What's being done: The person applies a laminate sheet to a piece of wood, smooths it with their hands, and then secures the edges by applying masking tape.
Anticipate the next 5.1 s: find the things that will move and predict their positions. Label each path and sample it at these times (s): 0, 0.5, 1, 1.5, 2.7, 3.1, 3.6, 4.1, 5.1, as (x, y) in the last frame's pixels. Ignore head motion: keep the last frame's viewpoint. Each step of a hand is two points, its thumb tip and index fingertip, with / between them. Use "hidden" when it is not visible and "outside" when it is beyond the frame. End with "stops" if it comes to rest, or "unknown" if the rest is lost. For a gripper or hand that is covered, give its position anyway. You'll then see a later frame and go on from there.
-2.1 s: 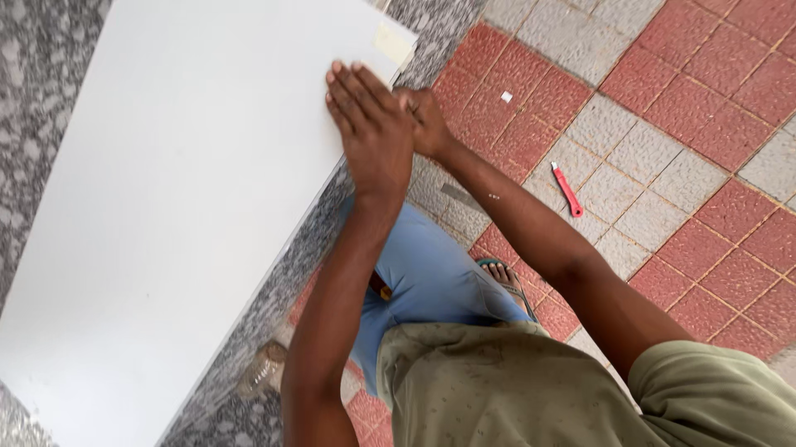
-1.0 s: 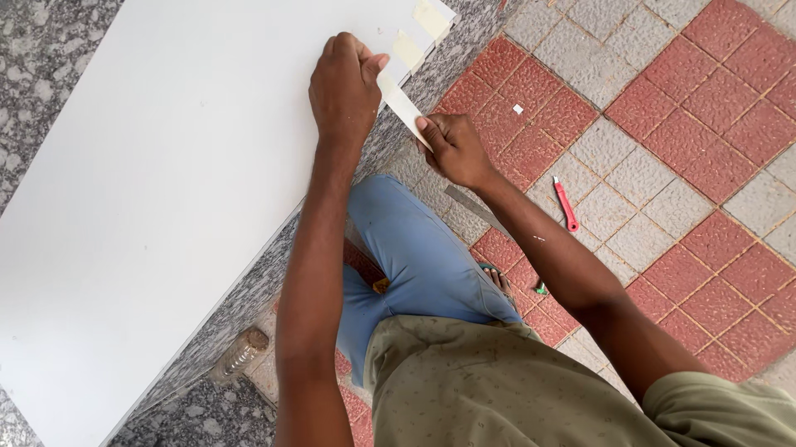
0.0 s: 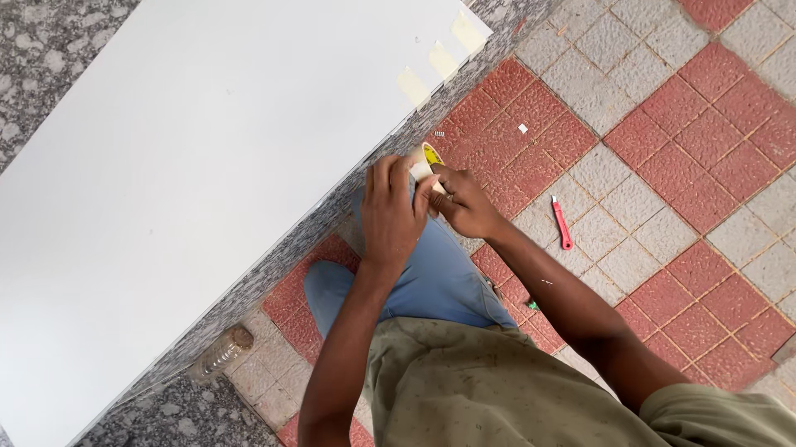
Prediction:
masking tape roll with yellow core: (428, 166) (422, 163) hidden hidden (395, 170) (397, 180) (398, 193) (387, 198) (367, 203)
left hand: (432, 182)/(411, 160) (381, 93)/(368, 97) (389, 116)/(372, 90) (397, 109)/(378, 88) (352, 116)/(282, 85) (362, 132)/(341, 115) (405, 206)/(374, 184) (348, 135)/(328, 141) (342, 147)/(327, 127)
right hand: (428, 195)/(426, 197) (421, 151)/(423, 180) (396, 126)/(389, 132) (372, 119)/(372, 104) (390, 157)/(392, 186) (375, 134)/(377, 156) (398, 228)/(396, 217) (384, 197)/(389, 221) (363, 160)/(349, 174)

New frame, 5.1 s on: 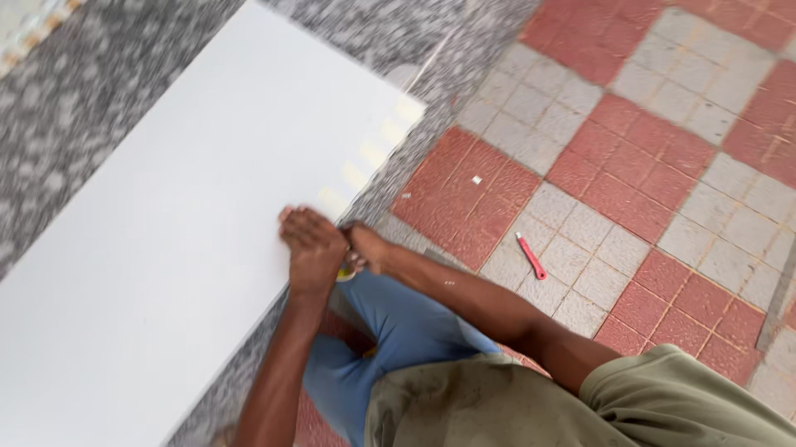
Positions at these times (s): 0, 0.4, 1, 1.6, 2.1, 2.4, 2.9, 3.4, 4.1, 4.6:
masking tape roll with yellow core: (347, 267) (336, 301) (362, 269) (339, 269) (345, 292) (344, 271) (327, 296) (316, 307) (303, 321) (313, 319)
left hand: (317, 219)/(302, 204) (305, 209)/(293, 197) (372, 283)/(342, 255) (299, 231)/(229, 213) (311, 230)/(285, 220) (340, 273)/(303, 257) (278, 254)/(264, 262) (311, 272)/(264, 254) (263, 281)/(248, 266) (312, 331)/(290, 325)
right hand: (338, 229)/(327, 243) (314, 269)/(320, 282) (366, 295)/(362, 293) (333, 266)/(341, 287) (332, 246)/(325, 267) (347, 289)/(338, 287) (324, 298)/(336, 318) (298, 281)/(298, 292) (280, 306)/(291, 317) (315, 356)/(304, 337)

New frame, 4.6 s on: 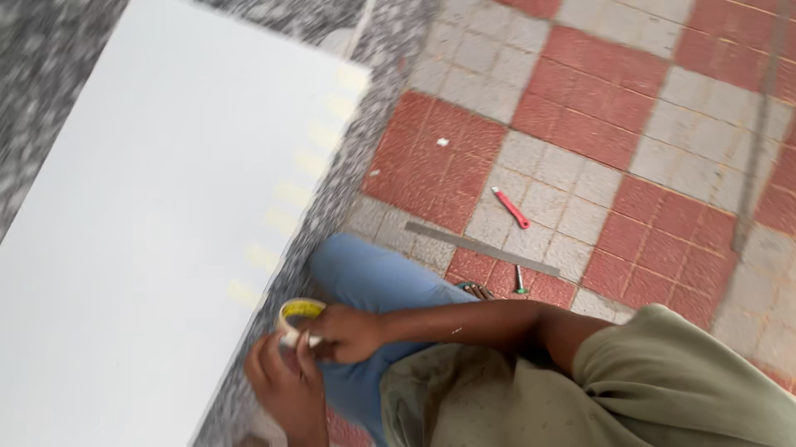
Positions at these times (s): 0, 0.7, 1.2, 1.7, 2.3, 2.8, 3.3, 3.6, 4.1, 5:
masking tape roll with yellow core: (302, 322) (293, 312) (290, 320) (287, 330) (271, 329) (323, 365) (376, 299) (369, 276) (317, 319) hidden
left hand: (304, 334)/(279, 334) (237, 294)/(149, 290) (251, 295)/(219, 288) (299, 338)/(270, 342) (246, 315)/(171, 315) (240, 303)/(211, 295) (222, 336)/(209, 327) (252, 270)/(236, 259) (297, 319)/(290, 325) (242, 291)/(216, 287)
right hand: (313, 357)/(297, 342) (287, 315)/(304, 333) (255, 297)/(269, 317) (307, 351)/(298, 347) (260, 331)/(273, 343) (286, 347)/(314, 352) (360, 275)/(377, 293) (361, 255)/(376, 273) (324, 338)/(330, 339) (253, 284)/(270, 298)

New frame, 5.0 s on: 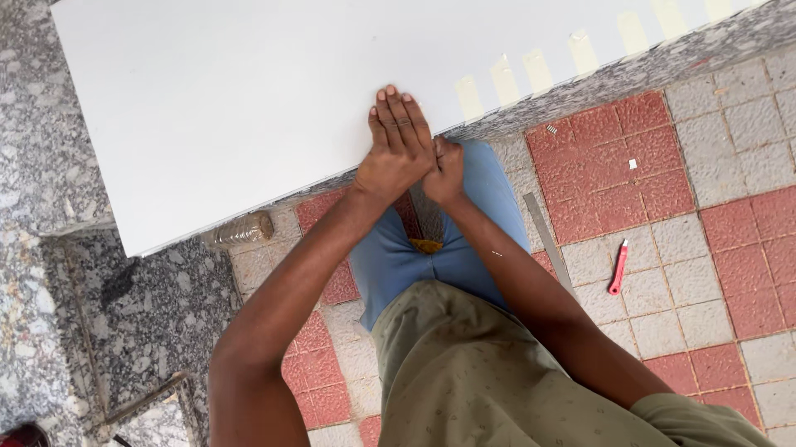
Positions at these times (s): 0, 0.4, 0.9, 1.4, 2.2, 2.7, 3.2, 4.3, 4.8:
masking tape roll with yellow core: hidden hidden (420, 184) (409, 187) (372, 223) (392, 193) (378, 194) (381, 225) (361, 202)
left hand: (410, 116)/(402, 93) (420, 100)/(407, 75) (427, 201)/(408, 174) (389, 114)/(359, 96) (363, 126)/(357, 106) (379, 206)/(371, 200) (348, 134)/(339, 137) (369, 169)/(346, 128) (327, 156)/(310, 162)
right hand: (426, 120)/(421, 144) (413, 108)/(403, 143) (418, 211)/(408, 203) (405, 185)/(402, 210) (348, 197)/(364, 213) (386, 223)/(381, 209) (373, 196)/(372, 218) (366, 209)/(371, 224) (352, 209)/(356, 228)

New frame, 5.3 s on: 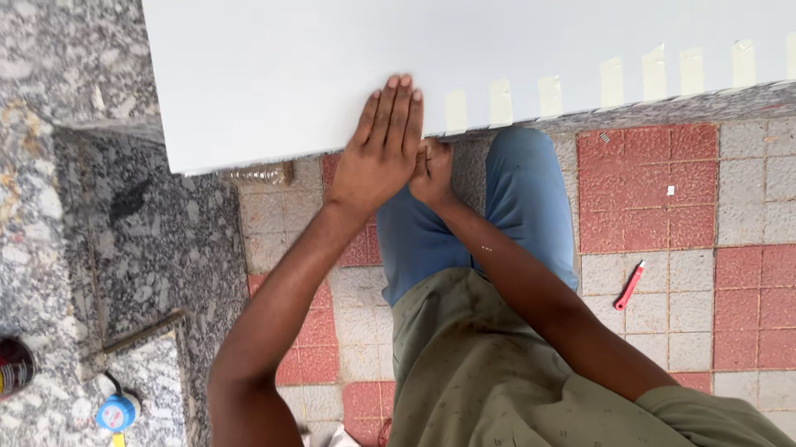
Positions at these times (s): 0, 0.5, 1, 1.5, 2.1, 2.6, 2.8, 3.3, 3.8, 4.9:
masking tape roll with yellow core: (413, 182) (403, 194) (397, 177) (393, 184) (389, 191) (360, 164) (358, 169) (424, 184) (476, 195) (641, 189)
left hand: (425, 140)/(410, 82) (408, 106)/(403, 69) (382, 148)/(372, 150) (396, 150)/(368, 91) (388, 164)/(366, 114) (351, 118)/(329, 118) (351, 110)/(320, 68) (350, 114)/(341, 80) (318, 108)/(313, 94) (340, 107)/(338, 78)
right hand: (413, 136)/(407, 143) (398, 161)/(396, 186) (394, 183)/(387, 194) (379, 145)/(371, 162) (378, 193)/(378, 200) (353, 177)/(348, 193) (351, 164)/(343, 185) (340, 126)/(338, 140) (478, 171)/(467, 182) (671, 184)/(652, 187)

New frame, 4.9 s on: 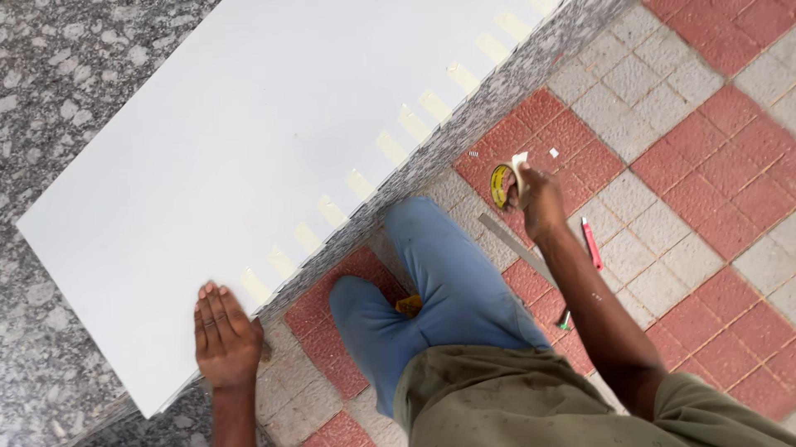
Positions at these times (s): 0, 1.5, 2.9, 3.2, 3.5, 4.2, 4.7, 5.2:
masking tape roll with yellow core: (506, 185) (360, 285) hidden (316, 370) (273, 351) (278, 345) (281, 342) hidden
left hand: (233, 305)/(220, 286) (274, 267)/(250, 250) (251, 299)/(229, 287) (255, 314)/(218, 295) (272, 367)/(252, 369) (228, 328)/(187, 314) (233, 314)/(209, 305) (239, 313)/(206, 305)
right hand: (522, 168)/(511, 179) (362, 286)/(357, 287) (272, 301)/(279, 306) (302, 355)/(311, 365) (289, 371)/(282, 368) (266, 330)/(280, 348) (258, 316)/(266, 330) (222, 328)/(232, 341)

